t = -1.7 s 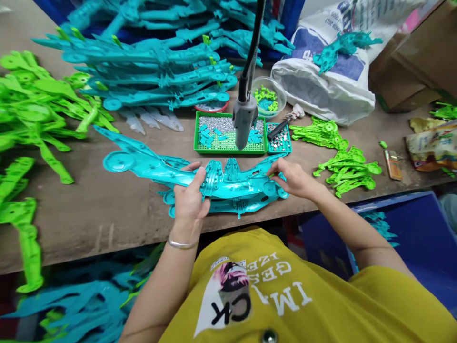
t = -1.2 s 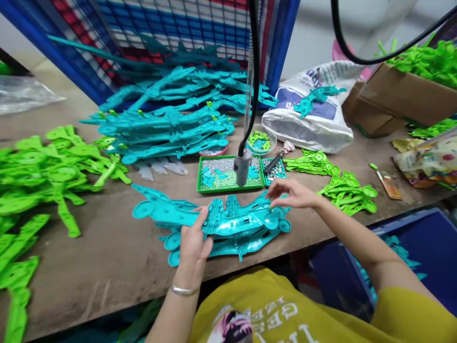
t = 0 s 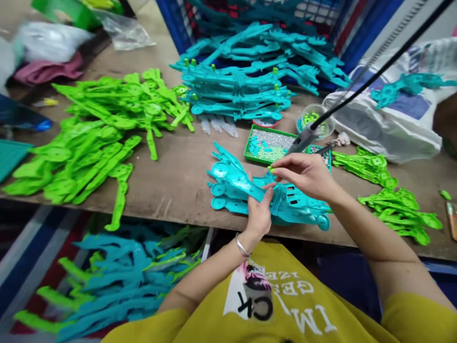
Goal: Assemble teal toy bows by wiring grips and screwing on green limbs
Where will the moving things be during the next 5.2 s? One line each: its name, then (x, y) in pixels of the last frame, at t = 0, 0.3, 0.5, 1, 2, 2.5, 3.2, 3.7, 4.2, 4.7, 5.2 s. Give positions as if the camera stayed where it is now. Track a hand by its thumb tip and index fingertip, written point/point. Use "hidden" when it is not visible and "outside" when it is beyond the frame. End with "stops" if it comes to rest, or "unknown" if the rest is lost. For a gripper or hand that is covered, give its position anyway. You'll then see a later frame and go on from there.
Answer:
teal bow body: (263, 189) (264, 191) (264, 193) (265, 198) (205, 72) (227, 75) (231, 74) stops
small green peg: (270, 169) (234, 158) (231, 159) (232, 159) (127, 13) (187, 64) (187, 64) hidden hidden hidden hidden
small green peg: hidden hidden hidden hidden hidden hidden (332, 138) (317, 187) (314, 190) (311, 190) hidden
right hand: (273, 171)/(272, 171) (235, 160)/(233, 162) (231, 159)/(230, 162) (232, 157)/(231, 161) (359, 161)/(355, 155) (323, 134)/(321, 133) (332, 141)/(327, 138) (320, 189)/(315, 187) (317, 192)/(311, 191) (313, 192)/(306, 193) (325, 137)/(318, 136)

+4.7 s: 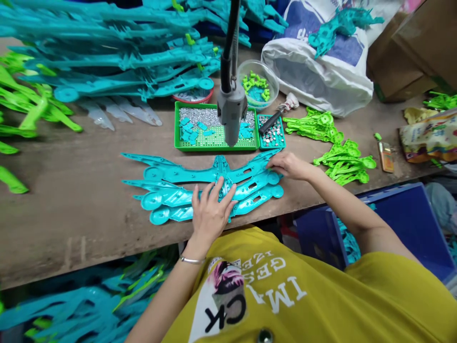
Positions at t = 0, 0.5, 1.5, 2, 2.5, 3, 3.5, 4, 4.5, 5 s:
teal bow body: (223, 192) (223, 192) (223, 192) (223, 192) (223, 192) (223, 192) (195, 208) (30, 52) (106, 35) (113, 36)
small green peg: (269, 168) hidden hidden hidden hidden hidden hidden outside (191, 20) (191, 20)
small green peg: hidden hidden hidden (103, 199) (116, 196) (120, 194) outside outside outside outside
left hand: (234, 201)/(237, 187) (230, 200)/(235, 186) (237, 202)/(237, 186) (238, 202)/(238, 189) (238, 200)/(239, 189) (237, 201)/(240, 188) (208, 222)/(211, 206) (88, 79)/(49, 39) (147, 60)/(126, 25) (167, 130)/(149, 106)
right hand: (271, 170)/(266, 172) (271, 104)/(265, 104) (276, 80)/(277, 69) (154, 184)/(147, 190) (159, 184)/(151, 188) (160, 184)/(151, 188) (224, 153)/(188, 149) (313, 127)/(318, 119) (279, 100)/(279, 97) (258, 81)/(256, 84)

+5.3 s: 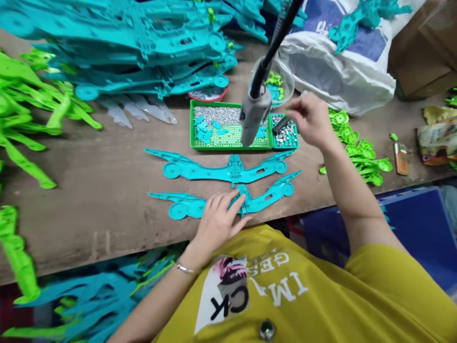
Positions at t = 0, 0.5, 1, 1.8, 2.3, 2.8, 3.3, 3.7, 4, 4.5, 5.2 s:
teal bow body: (240, 202) (240, 201) (240, 202) (241, 206) (243, 204) (250, 202) (245, 202) (246, 201) (239, 210) outside (125, 28)
small green peg: (286, 111) (292, 179) (290, 179) (292, 187) (292, 187) hidden hidden hidden hidden outside (214, 34)
small green peg: hidden hidden hidden hidden hidden (222, 191) (176, 203) (180, 199) (163, 209) hidden outside
left hand: (247, 214)/(244, 197) (250, 210)/(249, 196) (250, 210)/(249, 196) (247, 212)/(251, 199) (248, 213)/(251, 200) (255, 217)/(255, 203) (258, 216)/(255, 203) (256, 215)/(257, 205) (246, 225)/(246, 212) (62, 108)/(15, 70) (150, 20)/outside
right hand: (286, 114)/(284, 111) (294, 181)/(292, 179) (292, 181)/(288, 181) (288, 136)/(283, 138) (263, 90)/(273, 92) (243, 183)/(236, 186) (184, 201)/(180, 203) (187, 199)/(184, 202) (187, 204)/(161, 196) (331, 152)/(344, 143) (288, 107)/(284, 105)

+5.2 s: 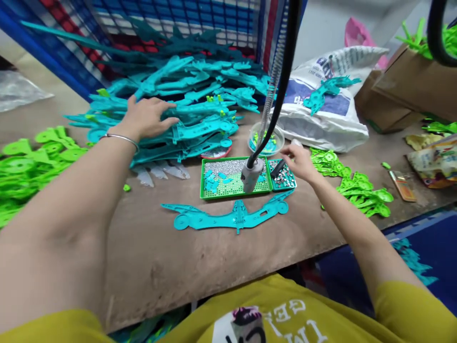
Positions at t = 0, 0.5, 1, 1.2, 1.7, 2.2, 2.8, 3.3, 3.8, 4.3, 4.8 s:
teal bow body: (163, 122) (175, 131) stops
teal bow body: (239, 216) (239, 216) (239, 227) (235, 235) (238, 234) (238, 232) (236, 231) (236, 231) (238, 229) (237, 228) (240, 224)
small green peg: (90, 117) (97, 128) (97, 128) (97, 128) hidden hidden hidden hidden hidden hidden hidden
small green peg: hidden hidden hidden (284, 180) (284, 207) (280, 205) (278, 206) (280, 207) (280, 207) hidden hidden
small green peg: hidden hidden hidden hidden hidden hidden hidden hidden hidden (193, 234) (170, 233)
left hand: (180, 116)/(170, 106) (211, 188)/(212, 179) (241, 241)/(237, 224) (244, 249)/(238, 223) (247, 242)/(249, 227) (245, 240)/(249, 227) (242, 238)/(247, 226) (243, 238)/(247, 226) (247, 240)/(249, 226) (250, 241)/(250, 229) (253, 236)/(252, 227)
right hand: (282, 156)/(279, 154) (265, 135)/(267, 136) (273, 138)/(273, 134) (288, 181)/(282, 180) (289, 208)/(283, 208) (287, 207)/(279, 209) (284, 210)/(277, 212) (273, 134)/(271, 130) (280, 142)/(278, 140) (202, 230)/(196, 237) (175, 234)/(168, 237)

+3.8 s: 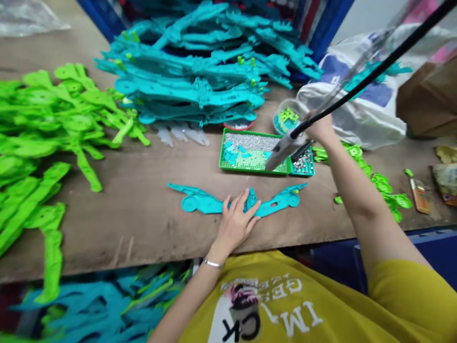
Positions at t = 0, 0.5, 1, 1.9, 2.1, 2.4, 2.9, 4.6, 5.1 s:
teal bow body: (249, 204) (247, 205) (249, 202) (245, 205) (248, 207) (239, 215) (125, 214) (193, 68) (193, 68)
small green peg: (295, 191) hidden hidden hidden hidden (288, 201) (203, 160) hidden hidden
small green peg: hidden (211, 198) (187, 194) (192, 193) (193, 194) (174, 206) hidden hidden hidden
left hand: (257, 216)/(260, 203) (259, 217)/(260, 206) (262, 214)/(261, 206) (260, 219)/(260, 206) (260, 218)/(260, 204) (248, 226)/(251, 213) (152, 225)/(148, 205) unknown
right hand: (308, 125)/(304, 123) (220, 197)/(214, 202) (192, 196)/(185, 198) (214, 193)/(197, 185) (242, 192)/(227, 187) (304, 182)/(298, 175) (309, 200)/(308, 195) (273, 182)/(267, 183) (273, 185)/(268, 184)

